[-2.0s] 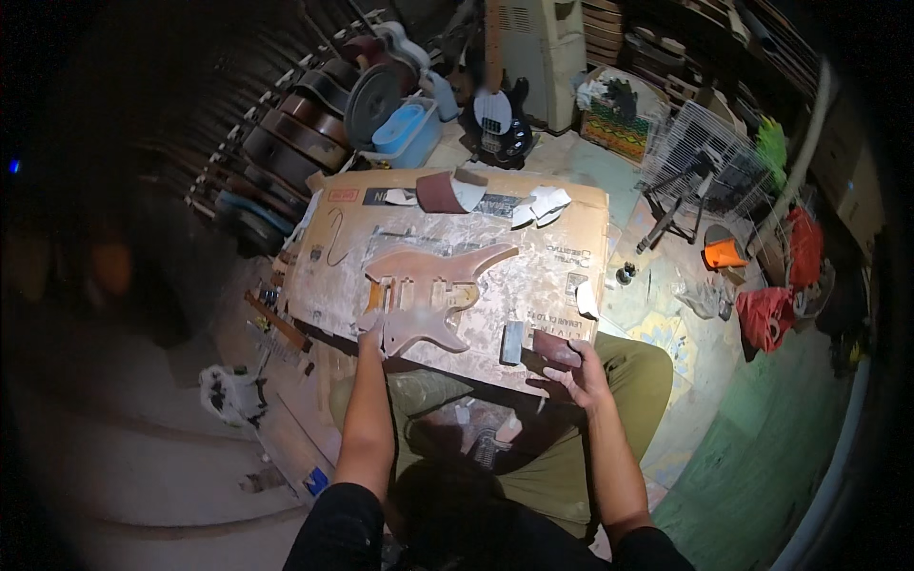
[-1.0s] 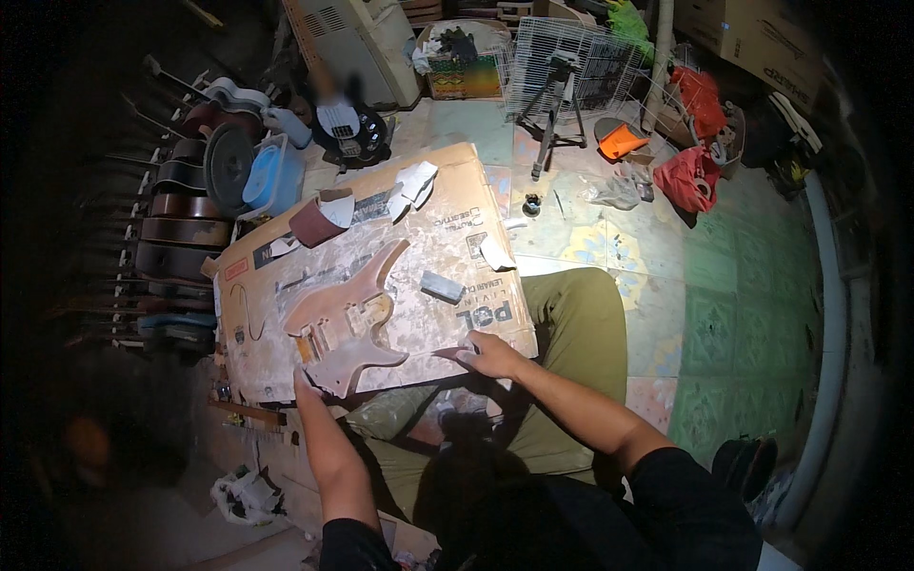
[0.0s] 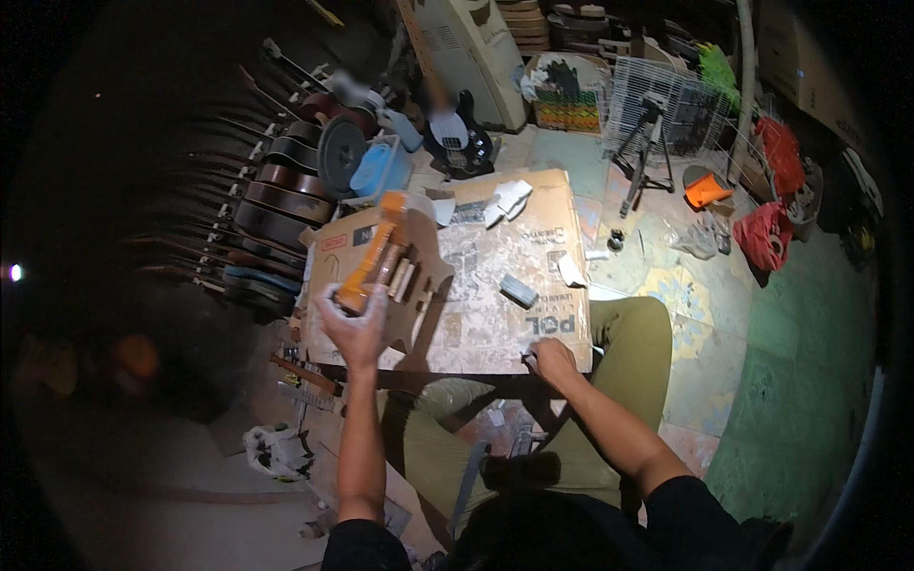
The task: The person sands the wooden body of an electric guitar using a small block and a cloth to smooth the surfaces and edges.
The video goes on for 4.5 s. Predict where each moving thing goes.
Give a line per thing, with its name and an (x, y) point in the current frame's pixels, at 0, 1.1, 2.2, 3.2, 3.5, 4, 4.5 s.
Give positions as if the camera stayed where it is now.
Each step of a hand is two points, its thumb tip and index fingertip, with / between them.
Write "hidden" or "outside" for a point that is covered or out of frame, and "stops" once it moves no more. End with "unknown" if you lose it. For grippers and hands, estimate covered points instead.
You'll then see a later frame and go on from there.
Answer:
wooden electric guitar body: (398, 274) (410, 296) (456, 323) (440, 299) (448, 291) (447, 298) (454, 302)
small folded maroon sandpaper with white backing: (531, 358) (559, 337) (526, 371) (528, 384) (526, 363) (506, 364) (509, 371)
left hand: (376, 287)/(340, 286) (405, 314)/(363, 297) (490, 384)/(439, 355) (459, 316)/(407, 287) (490, 337)/(448, 331) (434, 281)/(401, 272) (448, 255)/(423, 236)
right hand: (533, 360)/(535, 355) (557, 341)/(557, 344) (518, 366)/(517, 363) (522, 375)/(520, 375) (520, 365)/(525, 362) (499, 368)/(512, 363) (496, 370)/(510, 368)

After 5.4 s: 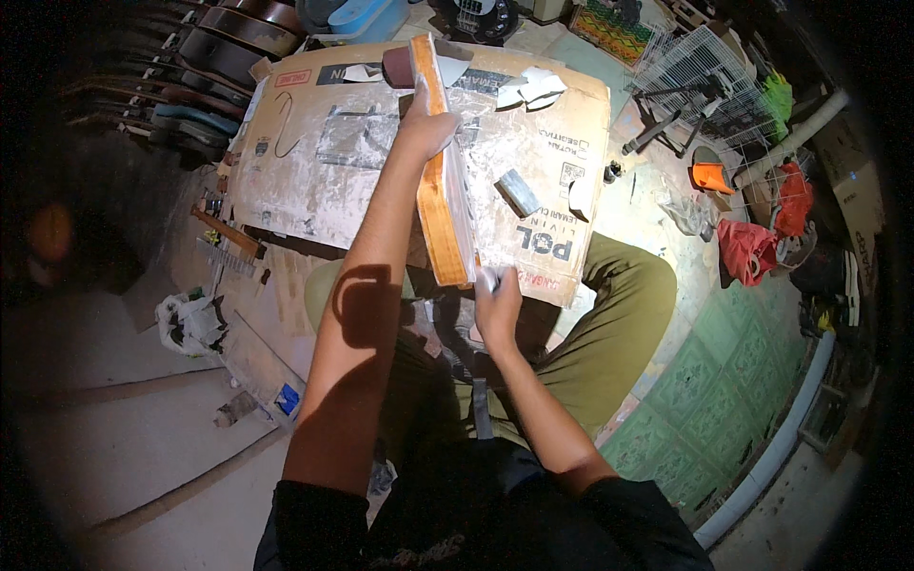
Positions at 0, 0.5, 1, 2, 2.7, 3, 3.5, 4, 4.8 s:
wooden electric guitar body: (444, 178) (446, 178) (444, 179) (414, 190) (414, 183) (416, 182) (421, 182) (428, 180) (440, 180)
small folded maroon sandpaper with white backing: (490, 278) (493, 283) (494, 285) (481, 267) (472, 265) (471, 259) (477, 262) (483, 268) (492, 270)
left hand: (456, 117)/(415, 81) (457, 115)/(419, 83) (458, 107)/(418, 76) (420, 124)/(396, 92) (426, 115)/(392, 81) (425, 112)/(392, 84) (429, 115)/(397, 87) (441, 107)/(399, 81) (454, 106)/(409, 82)
right hand: (476, 271)/(490, 276) (484, 276)/(494, 277) (484, 273)/(491, 283) (466, 271)/(469, 263) (463, 269)/(478, 263) (464, 256)/(478, 249) (467, 262)/(482, 253) (472, 266)/(489, 253) (480, 263)/(501, 256)

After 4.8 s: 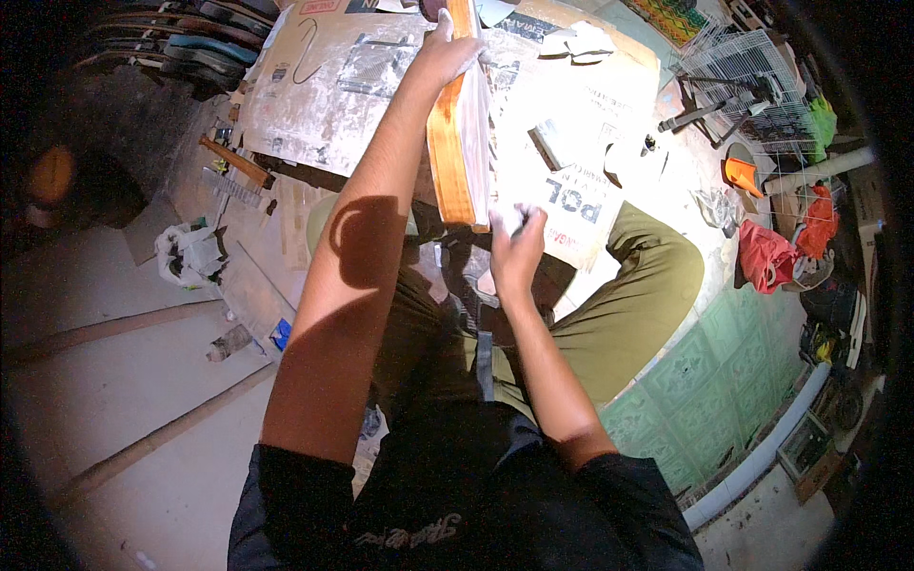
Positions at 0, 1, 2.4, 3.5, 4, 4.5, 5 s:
small folded maroon sandpaper with white backing: (508, 220) (505, 234) (532, 243) (508, 208) (506, 220) (504, 232) (502, 222)
left hand: (485, 45)/(437, 17) (478, 48)/(432, 21) (475, 81)/(442, 45) (484, 101)/(453, 54) (480, 99)/(468, 61) (472, 95)/(466, 65) (470, 93)/(464, 62)
right hand: (497, 211)/(520, 206) (490, 226)/(506, 221) (520, 239)/(530, 235) (501, 213)/(510, 206) (500, 218)/(508, 215) stops

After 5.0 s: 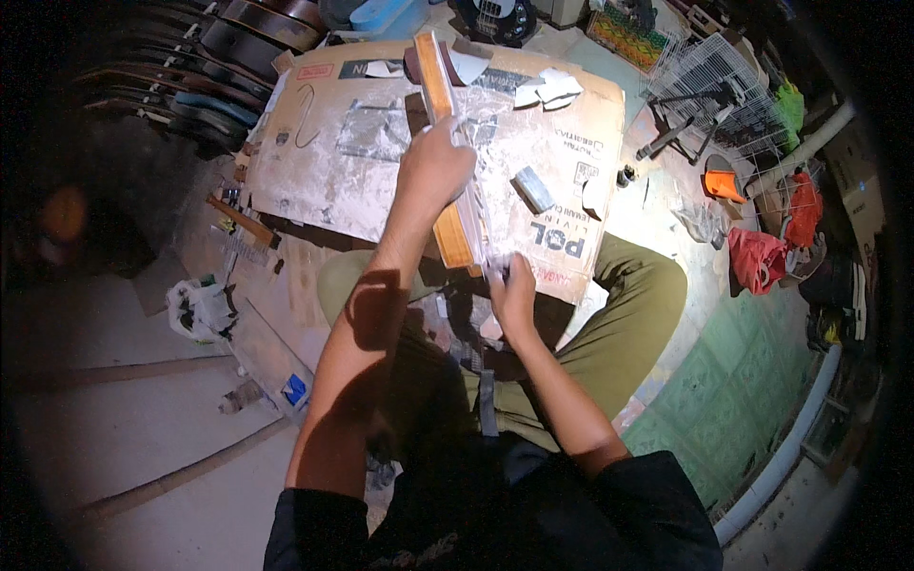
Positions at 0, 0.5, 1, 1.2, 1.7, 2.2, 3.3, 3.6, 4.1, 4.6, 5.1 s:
wooden electric guitar body: (451, 163) (450, 161) (452, 160) (452, 160) (453, 164) (450, 164) (447, 165) (448, 162) (447, 165) (446, 166) (414, 189)
small folded maroon sandpaper with white backing: (497, 266) (496, 256) (495, 250) (499, 255) (502, 268) (501, 274) (498, 269) (498, 283) (493, 262) (489, 272) (516, 257)
right hand: (492, 267)/(500, 263) (492, 260)/(501, 254) (491, 253)/(500, 251) (490, 256)/(500, 253) (491, 262)/(504, 265) (488, 265)/(500, 267) (486, 267)/(498, 267) (494, 281)/(508, 278) (498, 287)/(484, 254) (484, 301)/(481, 261) (508, 264)/(528, 254)

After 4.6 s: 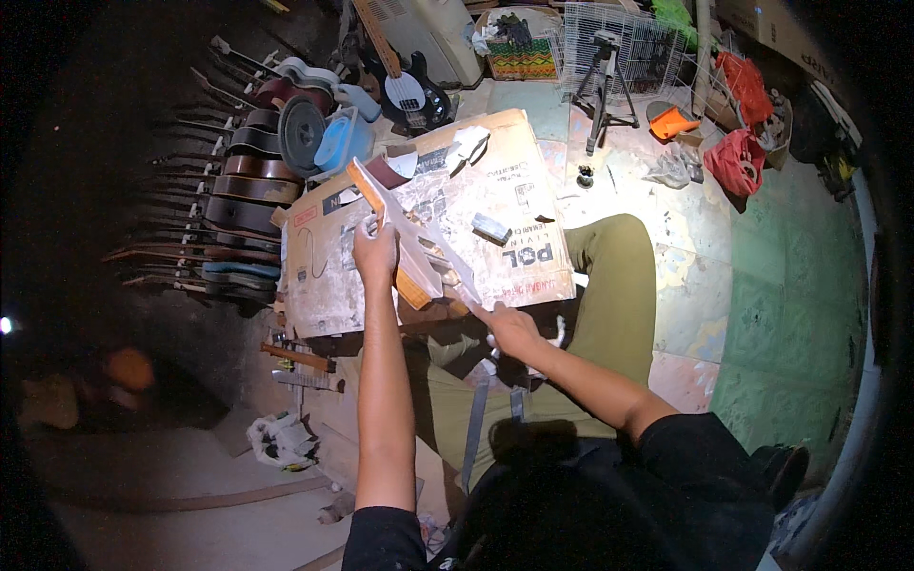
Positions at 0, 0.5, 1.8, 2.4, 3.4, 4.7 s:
wooden electric guitar body: (411, 246) (399, 273) (386, 275) (380, 269) (392, 265) (394, 264)
small folded maroon sandpaper with white backing: (486, 310) (503, 289) (522, 281) (486, 278) (482, 279) (522, 254)
left hand: (386, 229)/(378, 220) (379, 266)/(367, 251) (393, 261)/(384, 254) (392, 256)/(388, 260) (392, 259)/(389, 259) (386, 250)/(383, 249)
right hand: (494, 336)/(474, 304) (498, 296)/(513, 282) (509, 283)/(514, 283) (478, 280)/(484, 275) (473, 287)/(483, 281) (510, 256)/(523, 250)

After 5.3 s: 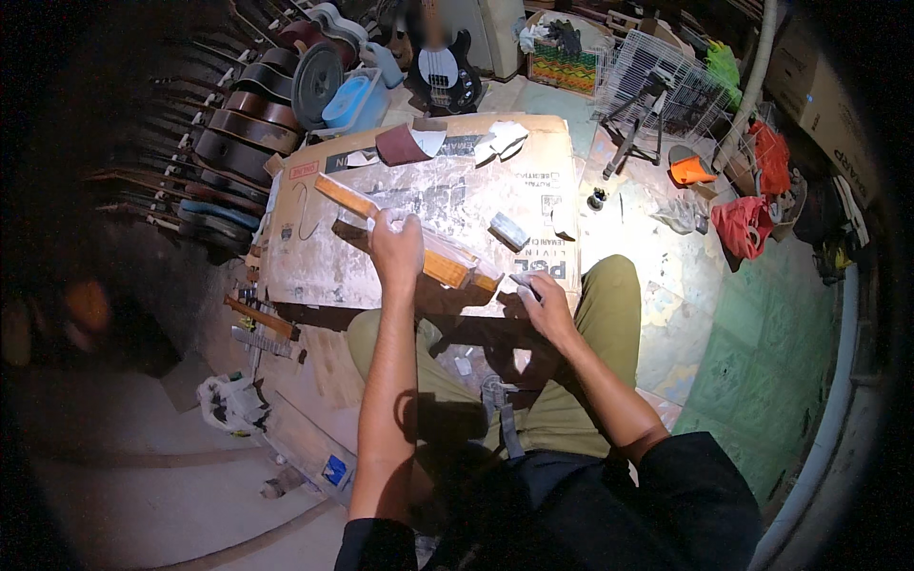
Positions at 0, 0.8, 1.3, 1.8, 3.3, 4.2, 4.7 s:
wooden electric guitar body: (414, 240) (403, 248) (400, 257) (403, 255) (410, 241) stops
small folded maroon sandpaper with white backing: (521, 284) (478, 295) (469, 294) (479, 288) (510, 271) (497, 266) (489, 260)
left hand: (410, 217)/(396, 212) (394, 246)/(390, 242) (377, 262)/(379, 257) (385, 256)/(386, 251) (411, 220)/(403, 219) (405, 226)/(397, 225) (404, 228)/(398, 224)
right hand: (522, 292)/(520, 281) (479, 311)/(472, 290) (469, 314)/(460, 295) (486, 302)/(476, 285) (502, 280)/(506, 269) (485, 270)/(491, 270) (478, 270)/(487, 266)

